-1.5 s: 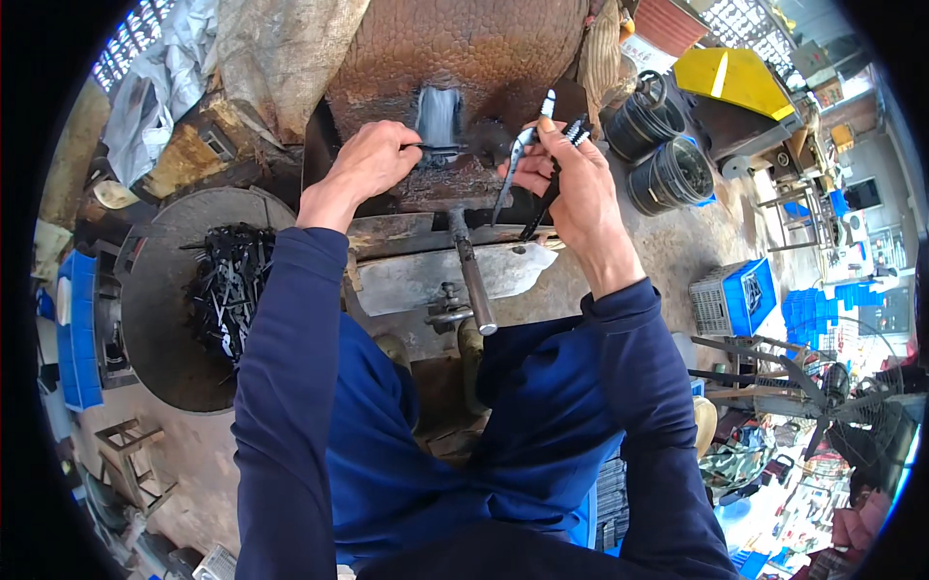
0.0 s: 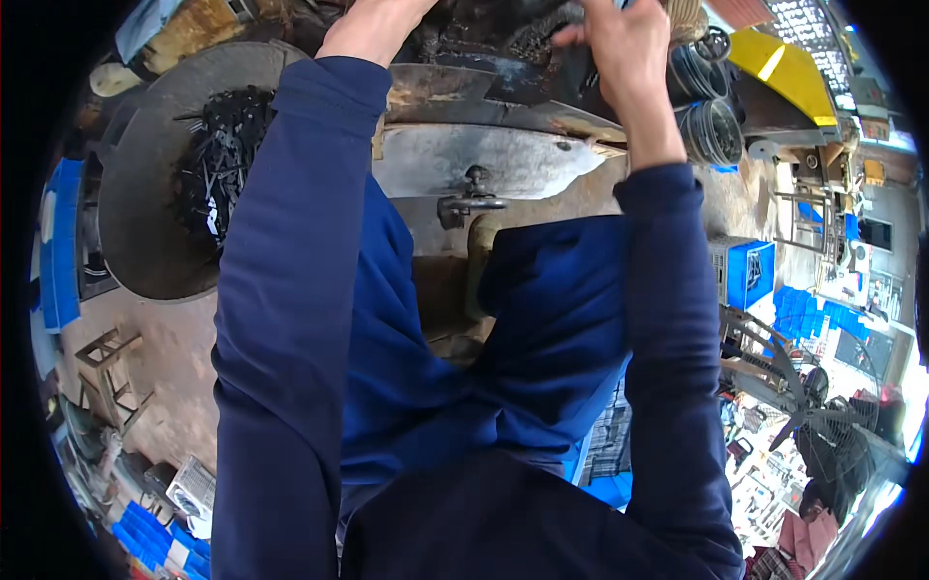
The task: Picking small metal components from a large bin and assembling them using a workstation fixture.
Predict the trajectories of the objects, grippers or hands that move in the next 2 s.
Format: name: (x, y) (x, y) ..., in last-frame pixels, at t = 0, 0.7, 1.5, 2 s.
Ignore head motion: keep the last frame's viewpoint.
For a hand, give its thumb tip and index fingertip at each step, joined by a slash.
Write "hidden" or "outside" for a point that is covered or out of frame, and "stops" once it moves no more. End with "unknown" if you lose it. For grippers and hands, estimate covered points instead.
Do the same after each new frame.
thin dark metal blade: hidden (523, 156) (521, 190) (514, 183)
bunch of metal blades: (592, 70) outside outside outside
hinged fixture plate with rod handle: (534, 32) (501, 48) (513, 0) outside
small metal handwheel: (472, 204) (461, 204) (451, 204) (452, 203)
left hand: outside (526, 167)/(519, 175) (515, 203)/(512, 201) (512, 199)/(506, 206)

